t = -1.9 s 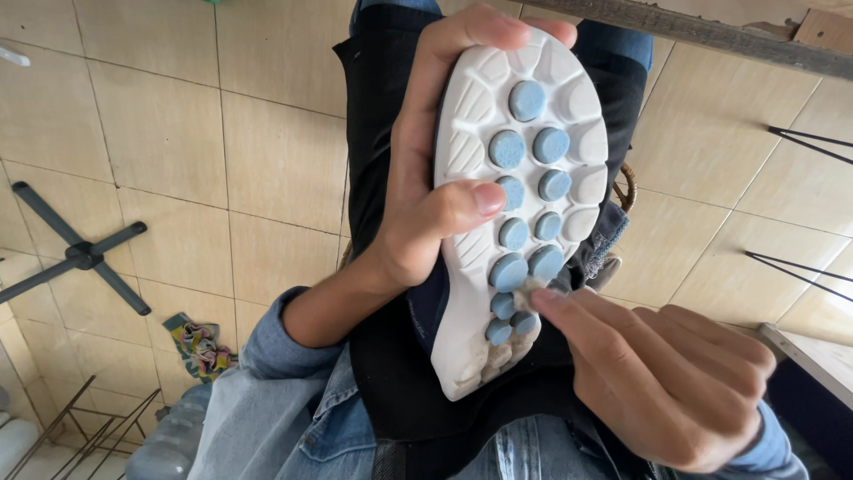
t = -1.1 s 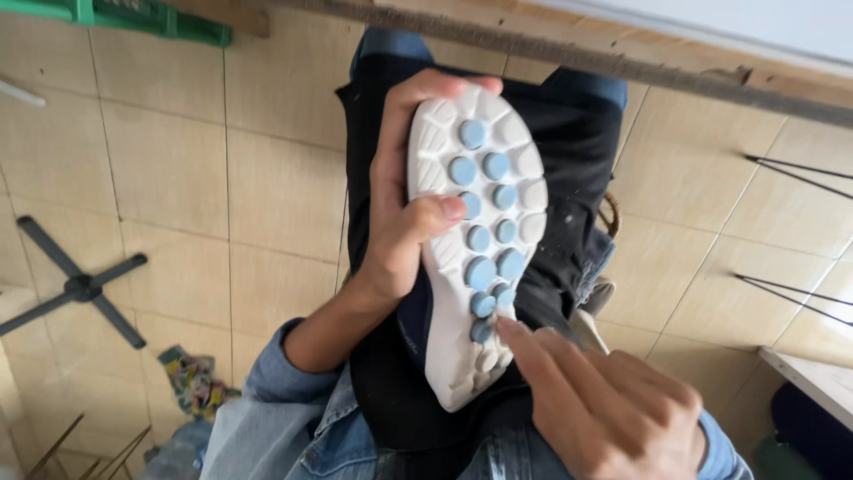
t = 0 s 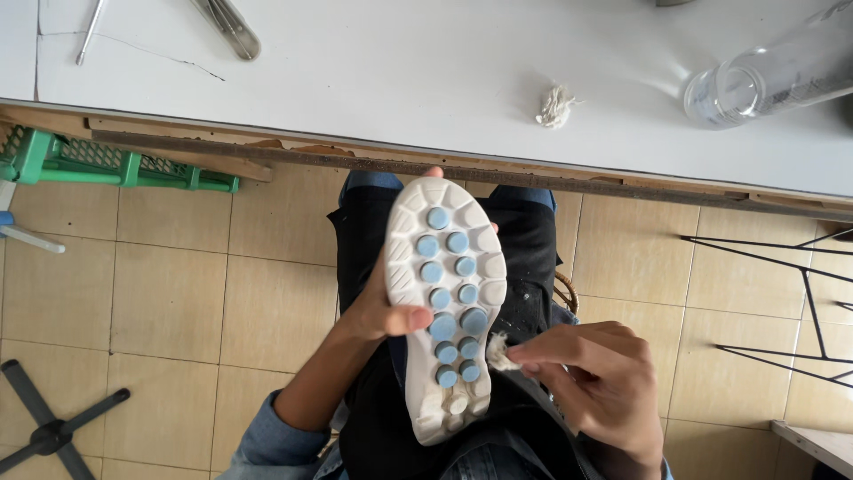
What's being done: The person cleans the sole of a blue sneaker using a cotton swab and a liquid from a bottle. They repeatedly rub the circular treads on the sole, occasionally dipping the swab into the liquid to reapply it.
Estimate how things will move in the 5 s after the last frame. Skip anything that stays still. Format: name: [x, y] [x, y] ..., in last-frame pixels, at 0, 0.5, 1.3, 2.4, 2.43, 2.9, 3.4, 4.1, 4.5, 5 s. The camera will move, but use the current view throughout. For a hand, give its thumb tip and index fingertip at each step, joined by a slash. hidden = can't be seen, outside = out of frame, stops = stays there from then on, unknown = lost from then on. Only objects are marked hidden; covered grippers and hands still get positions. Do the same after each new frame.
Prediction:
navy blue sneaker with white sole: [444, 307] [412, 157] outside [454, 13] [454, 13] [454, 13] [454, 13] [454, 13] [454, 13] outside
white cotton swab on a thin metal stick: [500, 353] [571, 291] [613, 209] [552, 210] [551, 211] [553, 217] [533, 215] [527, 261] [565, 232] [595, 225]
left hand: [431, 323]/[438, 186] [391, 203]/[374, 87] [586, 44]/outside [551, 206]/[550, 207] [550, 206]/[550, 207] [540, 247]/[555, 222] [525, 239]/[542, 215] [519, 282]/[521, 256] [561, 271]/[565, 228] [518, 161]/[581, 53]
right hand: [526, 358]/[515, 366] [589, 305]/[600, 298] [621, 237]/[620, 223] [574, 230]/[574, 224] [573, 228]/[575, 227] [545, 264]/[551, 240] [558, 223]/[550, 235] [552, 270]/[546, 286] [584, 241]/[583, 251] [598, 230]/[602, 234]

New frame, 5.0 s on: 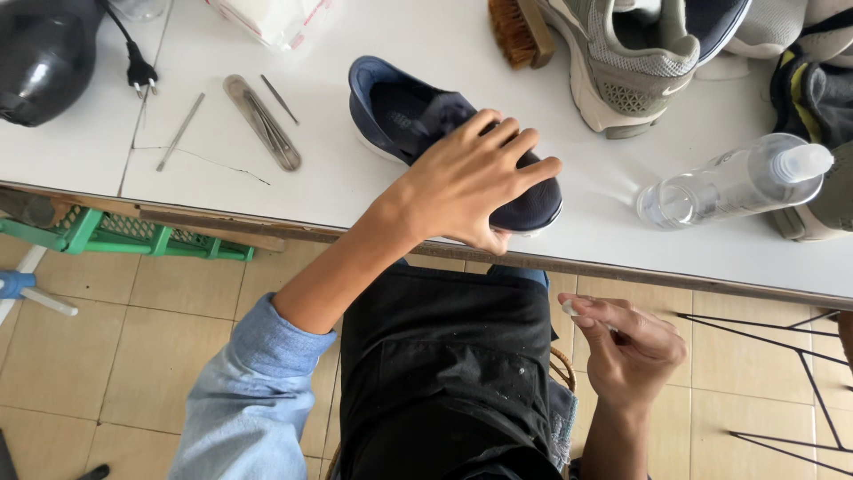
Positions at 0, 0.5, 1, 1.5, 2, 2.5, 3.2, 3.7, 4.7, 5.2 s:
navy blue sneaker with white sole: [450, 133] [381, 336] [368, 411] [387, 430] [435, 467] [439, 470] [426, 447] [419, 440] [418, 430] [454, 461]
white cotton swab on a thin metal stick: [570, 308] [539, 428] [472, 473] [469, 455] outside [493, 479] [484, 463] [460, 466] [481, 468] [490, 474]
left hand: [506, 250]/[550, 172] [364, 308]/[432, 221] [426, 322]/[457, 315] [466, 351]/[478, 336] [508, 373]/[531, 370] [512, 379]/[529, 380] [485, 359]/[508, 356] [476, 351]/[499, 351] [452, 355]/[465, 335] [519, 379]/[539, 368]
right hand: [573, 312]/[576, 316] [540, 434]/[545, 432] [484, 472]/[484, 473] [476, 464]/[460, 469] [476, 478]/outside outside [485, 478]/[481, 475] outside/[450, 472] outside [511, 478]/outside

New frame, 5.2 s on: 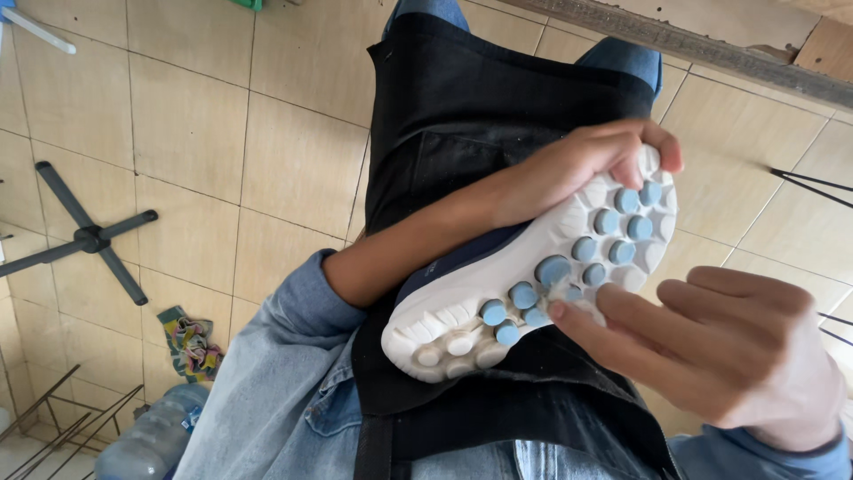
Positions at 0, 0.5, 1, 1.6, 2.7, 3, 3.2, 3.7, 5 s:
navy blue sneaker with white sole: [533, 276] [526, 302] [525, 306] [521, 306] [527, 303] [567, 211] [551, 196] [555, 194] [548, 184]
white cotton swab on a thin metal stick: [568, 297] [571, 326] [574, 345] [576, 328] [578, 324] [673, 250] [602, 264] [613, 268] [587, 262]
left hand: [637, 187]/[676, 176] [663, 222]/[654, 250] [669, 230]/[647, 258] [664, 226]/[642, 255] [652, 230]/[674, 240] [594, 102]/[639, 42] [530, 87]/outside [551, 161]/outside [550, 171]/outside
right hand: [597, 307]/[565, 307] [573, 327]/[561, 328] [612, 360]/[557, 348] [604, 339]/[577, 337] [630, 399]/[595, 341] [747, 281]/[706, 287] [656, 285]/[631, 297] [653, 292]/[638, 307] [601, 302]/[594, 291]

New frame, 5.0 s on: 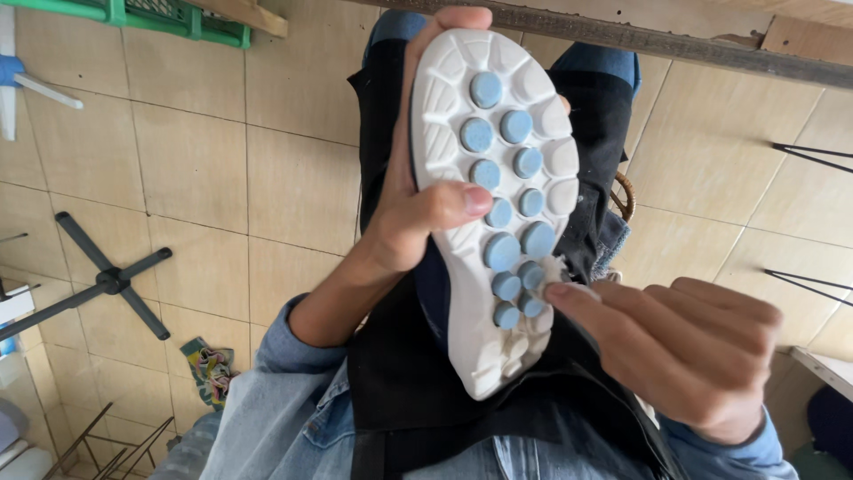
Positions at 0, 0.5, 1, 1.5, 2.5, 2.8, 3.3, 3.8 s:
navy blue sneaker with white sole: [496, 213] [478, 150] outside outside stops
white cotton swab on a thin metal stick: [553, 277] [715, 223] [711, 184] [749, 99] [771, 94] [761, 115] [784, 88] [728, 62]
left hand: [488, 206]/[478, 35] [451, 164]/outside unknown
right hand: [570, 316]/[562, 305] [737, 232]/[730, 214] [758, 195]/[733, 173] [793, 123]/[759, 106] [772, 119]/[762, 124] [817, 101]/[811, 102] [760, 121]/[755, 113] [752, 122]/[770, 118]

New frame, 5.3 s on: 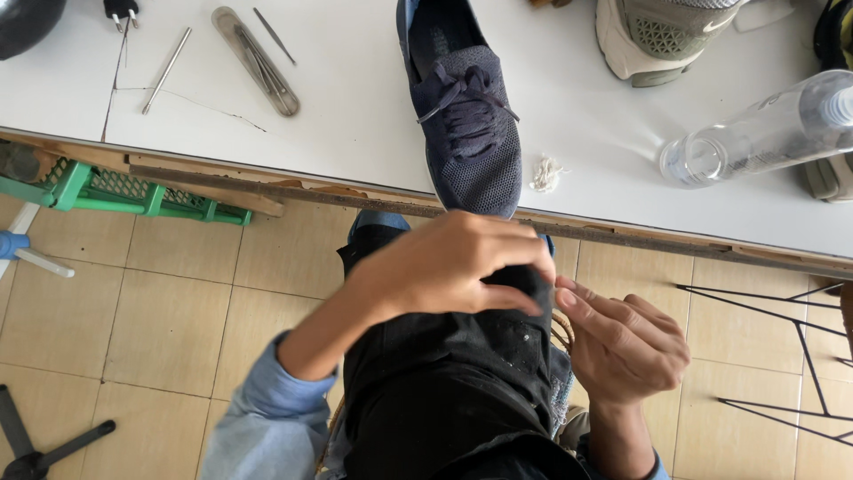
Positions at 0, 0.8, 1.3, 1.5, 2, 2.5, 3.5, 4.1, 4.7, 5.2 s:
navy blue sneaker with white sole: [462, 100] [409, 241] [420, 368] [417, 384] [440, 399] [444, 392] [443, 378] [442, 375] [448, 362] [450, 359]
white cotton swab on a thin metal stick: [557, 289] [559, 350] [476, 414] [467, 422] [466, 452] [510, 451] [482, 428] [477, 431] [466, 429] [469, 434]
left hand: [533, 314]/[557, 282] [395, 205]/[459, 165] [407, 322]/[443, 253] [404, 321]/[421, 266] [433, 338]/[453, 288] [442, 335]/[462, 286] [451, 329]/[464, 279] [459, 336]/[465, 278] [447, 321]/[468, 271] [455, 321]/[477, 272]
right hand: [581, 297]/[567, 308] [568, 359]/[564, 356] [486, 420]/[482, 415] [489, 428]/[483, 429] [495, 459]/[474, 452] [553, 445]/[520, 461] [518, 429]/[487, 436] [502, 434]/[486, 439] [478, 432]/[474, 432] [478, 440]/[478, 433]

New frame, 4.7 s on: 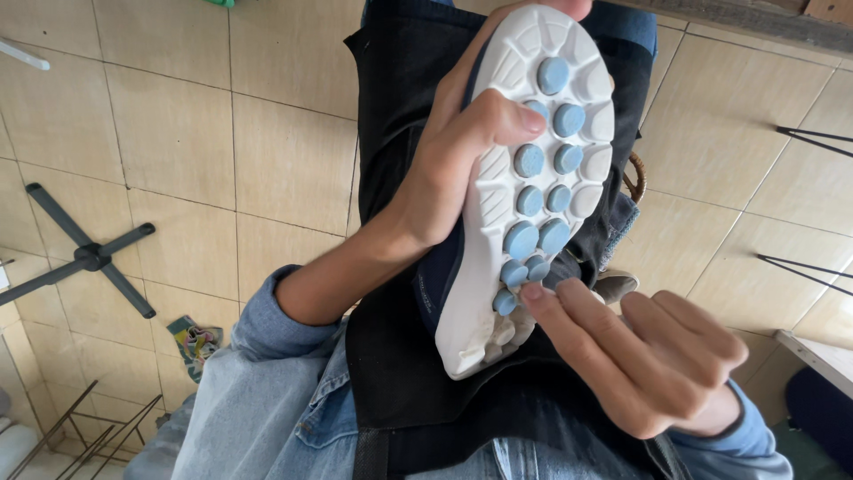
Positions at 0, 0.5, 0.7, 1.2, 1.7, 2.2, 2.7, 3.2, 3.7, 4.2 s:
navy blue sneaker with white sole: [522, 197] [528, 195] [520, 191] [516, 181] [524, 154] [523, 129] [526, 107] outside [559, 137] [573, 155]
white cotton swab on a thin metal stick: [524, 291] [527, 297] [510, 300] [527, 287] [516, 272] [525, 258] [530, 246] [695, 203] [684, 216] [707, 98]
left hand: [530, 123]/[584, 22] [543, 125]/[599, 27] [528, 119]/[586, 17] [529, 112]/[572, 7] [532, 86]/outside [527, 57]/outside [538, 42]/outside outside outside [724, 109]/[709, 91]
right hand: [540, 296]/[536, 296] [539, 305]/[542, 297] [528, 303]/[529, 296] [551, 295]/[544, 292] [533, 283]/[533, 264] [558, 238]/[538, 254] [587, 272]/[556, 263] [723, 202]/[710, 198] [713, 216]/[697, 210] [713, 121]/[707, 123]

